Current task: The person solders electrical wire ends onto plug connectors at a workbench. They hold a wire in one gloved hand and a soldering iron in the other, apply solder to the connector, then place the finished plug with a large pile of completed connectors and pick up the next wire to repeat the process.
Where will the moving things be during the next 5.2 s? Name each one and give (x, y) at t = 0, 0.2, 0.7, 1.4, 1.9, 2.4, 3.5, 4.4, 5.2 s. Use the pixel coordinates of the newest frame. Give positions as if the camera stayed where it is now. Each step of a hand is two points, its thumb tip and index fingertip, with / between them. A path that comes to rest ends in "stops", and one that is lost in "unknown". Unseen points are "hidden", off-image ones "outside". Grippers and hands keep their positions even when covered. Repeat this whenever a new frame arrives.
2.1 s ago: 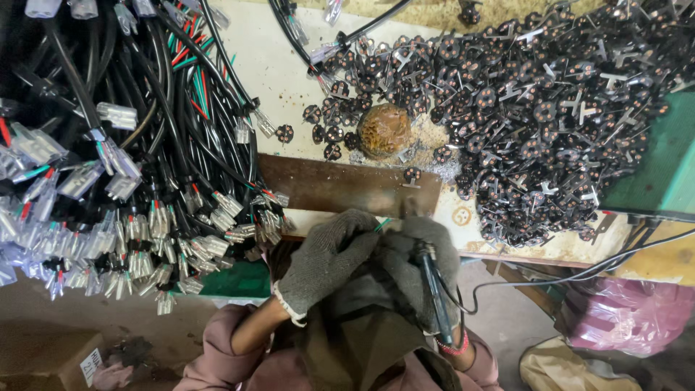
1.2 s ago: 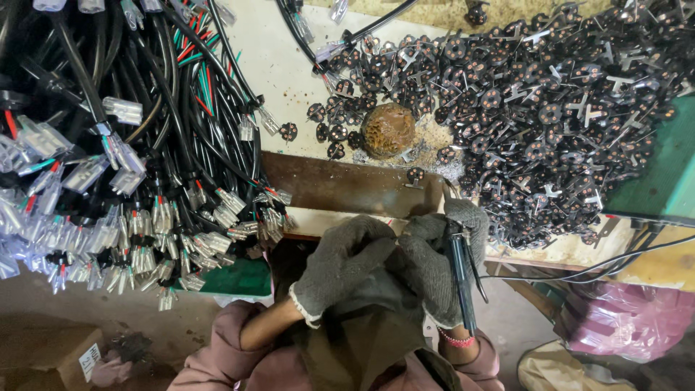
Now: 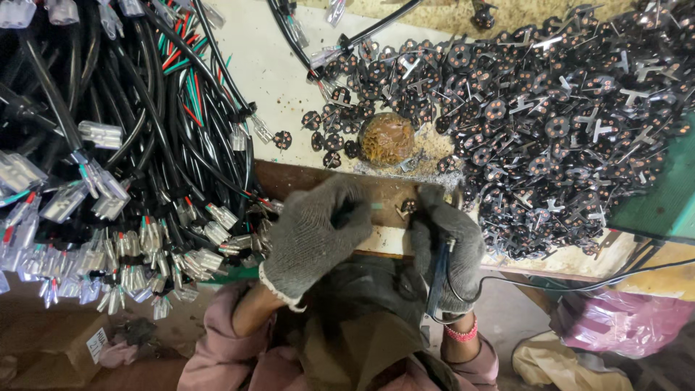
blue-handled soldering iron: (445, 252) (423, 251) (444, 247) (426, 249) (436, 274) (430, 272) (422, 276) (420, 283) (427, 276)
black cable with colored wire ends: (371, 206) (378, 213) (385, 216) (384, 210) (388, 209) (389, 211) hidden hidden hidden
round black plug connector: (407, 206) (392, 205) stops
left hand: (364, 214)/(358, 203) (375, 215)/(371, 206) (383, 220)/(380, 210) (383, 216)/(378, 207) (382, 220)/(388, 202) (382, 223)/(385, 208) (387, 221)/(386, 213) (393, 236)/(391, 217) (392, 226)/(392, 211)
right hand: (418, 224)/(440, 215) (392, 223)/(423, 213) (390, 237)/(412, 220) (390, 220)/(422, 207) (422, 269)/(432, 257) (412, 263)/(424, 246) (401, 263)/(415, 249) (399, 266)/(406, 250) (404, 265)/(416, 246)

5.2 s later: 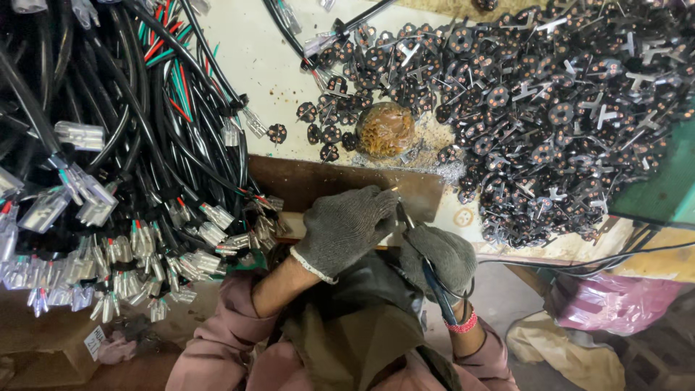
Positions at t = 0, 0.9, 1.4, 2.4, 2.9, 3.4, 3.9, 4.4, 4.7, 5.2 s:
blue-handled soldering iron: (427, 266) (425, 266) (448, 248) (410, 237) (419, 247) (423, 247) (441, 251) (448, 249) stops
black cable with colored wire ends: hidden hidden (380, 207) (381, 207) (381, 207) (384, 205) (382, 222) (375, 220) (392, 224) (388, 224)
round black plug connector: (394, 192) (391, 192) (383, 202) (385, 203) (386, 203) (388, 199) (382, 207) (370, 193) (392, 208) (383, 202)
left hand: (390, 217)/(390, 202) (391, 222)/(391, 202) (375, 220)/(378, 204) (387, 217)/(376, 207) (377, 215)/(366, 212) (381, 217)/(378, 205) (372, 229)/(374, 222) (367, 230)/(366, 218) (387, 234)/(392, 230) (381, 234)/(380, 222)
right hand: (403, 255)/(415, 237) (403, 253)/(414, 244) (436, 232)/(439, 219) (398, 211)/(407, 183) (404, 242)/(417, 209) (425, 234)/(422, 208) (398, 233)/(429, 210) (406, 241)/(437, 220) (403, 230)/(406, 215) (405, 223)/(436, 208)

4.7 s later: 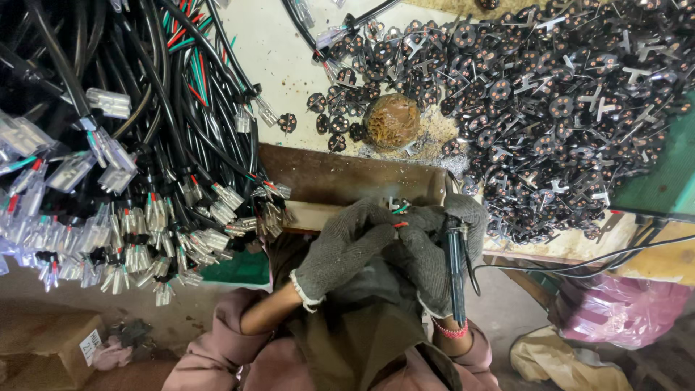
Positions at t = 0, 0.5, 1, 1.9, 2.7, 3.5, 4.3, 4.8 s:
blue-handled soldering iron: (455, 250) (452, 244) (457, 249) (440, 254) (430, 244) (438, 241) (430, 237) (429, 242)
black cable with colored wire ends: (396, 223) (392, 221) (398, 219) (375, 204) (392, 204) (390, 213) stops
round black plug connector: (396, 205) (388, 198) (396, 201) (373, 175) (394, 194) (394, 199) (386, 197) (387, 197)
left hand: (391, 230)/(396, 227) (386, 230)/(384, 218) (394, 227)/(394, 217) (374, 213)/(371, 200) (386, 210)/(383, 199) (369, 226)/(388, 202) (370, 225)/(378, 208) (372, 221)/(378, 207)
right hand: (407, 230)/(410, 216) (409, 222)/(439, 206) (411, 220)/(427, 218) (414, 208)/(426, 205) (394, 215)/(421, 199) (401, 214)/(417, 202) (392, 222)/(417, 195) (399, 207)/(411, 197)

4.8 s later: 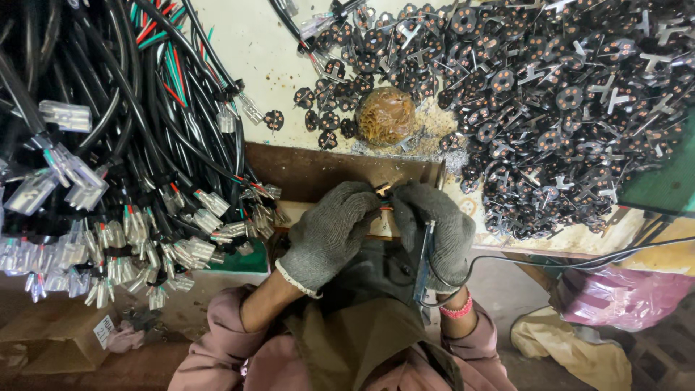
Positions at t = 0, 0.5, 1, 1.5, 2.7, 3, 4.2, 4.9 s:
blue-handled soldering iron: (428, 237) (431, 270) (426, 270) (423, 269) (416, 236) (416, 236) (426, 231) (423, 258)
left hand: (370, 215)/(375, 202) (372, 219)/(374, 206) (373, 222)/(373, 207) (371, 221)/(373, 206) (374, 211)/(373, 200) (374, 213)/(375, 203) (379, 205)/(378, 189) (381, 201)/(375, 194)
right hand: (397, 201)/(409, 191) (408, 253)/(418, 240) (401, 254)/(410, 240) (401, 256)/(410, 239) (391, 211)/(405, 193) (390, 215)/(402, 194) (391, 209)/(406, 183) (409, 241)/(415, 238)

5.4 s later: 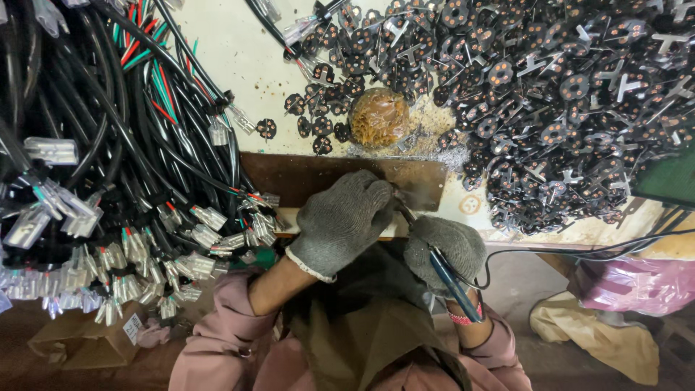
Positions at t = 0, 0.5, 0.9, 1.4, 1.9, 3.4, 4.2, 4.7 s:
blue-handled soldering iron: (434, 254) (435, 250) (430, 255) (438, 261) (430, 262) (434, 257) (458, 250) (487, 228)
round black plug connector: (394, 191) (393, 187) (393, 188) (394, 191) (395, 194) (393, 189) (395, 181) (374, 182)
left hand: (390, 209)/(386, 195) (387, 204)/(384, 192) (391, 197)/(385, 195) (388, 205)/(380, 201) (388, 212)/(383, 200) (389, 204)/(385, 195) (391, 190)/(388, 186) (369, 195)/(364, 191)
right hand: (411, 241)/(421, 235) (408, 238)/(419, 226) (407, 242)/(418, 226) (417, 234)/(421, 222) (404, 242)/(416, 232) (411, 243)/(421, 229) (435, 216)/(431, 219) (449, 191)/(466, 188)

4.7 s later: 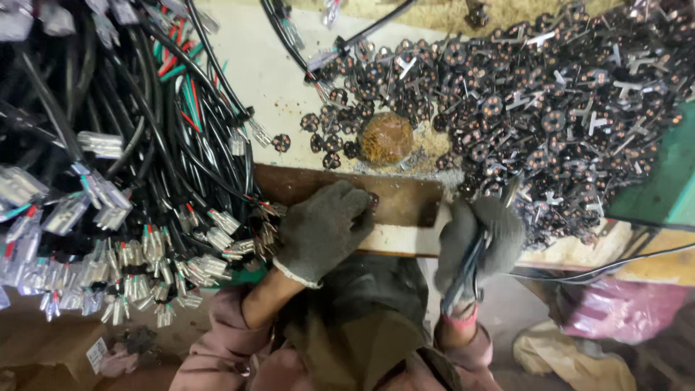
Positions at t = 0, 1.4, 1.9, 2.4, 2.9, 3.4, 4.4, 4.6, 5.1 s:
blue-handled soldering iron: (478, 244) (471, 310) (418, 248) (469, 245) (465, 240) (462, 235) (488, 287) (449, 259) (452, 261)
round black plug connector: (372, 200) (375, 204) (393, 201) (428, 242) hidden hidden hidden hidden hidden
black cable with colored wire ends: (288, 45) (288, 45) (288, 45) (288, 45) (288, 45) outside (389, 225) (387, 223) (393, 236)
left hand: (367, 212)/(362, 208) (371, 216)/(368, 208) (389, 244)/(386, 219) (368, 264)/(376, 230) (360, 51)/(321, 12) outside/(264, 6) (381, 238)/(378, 227) (373, 234)/(373, 223) (380, 244)/(382, 232)
right hand: (443, 210)/(458, 208) (428, 255)/(435, 233) (407, 225)/(410, 215) (429, 227)/(448, 215) (441, 213)/(461, 204) (440, 211)/(463, 202) (410, 232)/(431, 224) (413, 227)/(437, 217) (396, 234)/(399, 228)

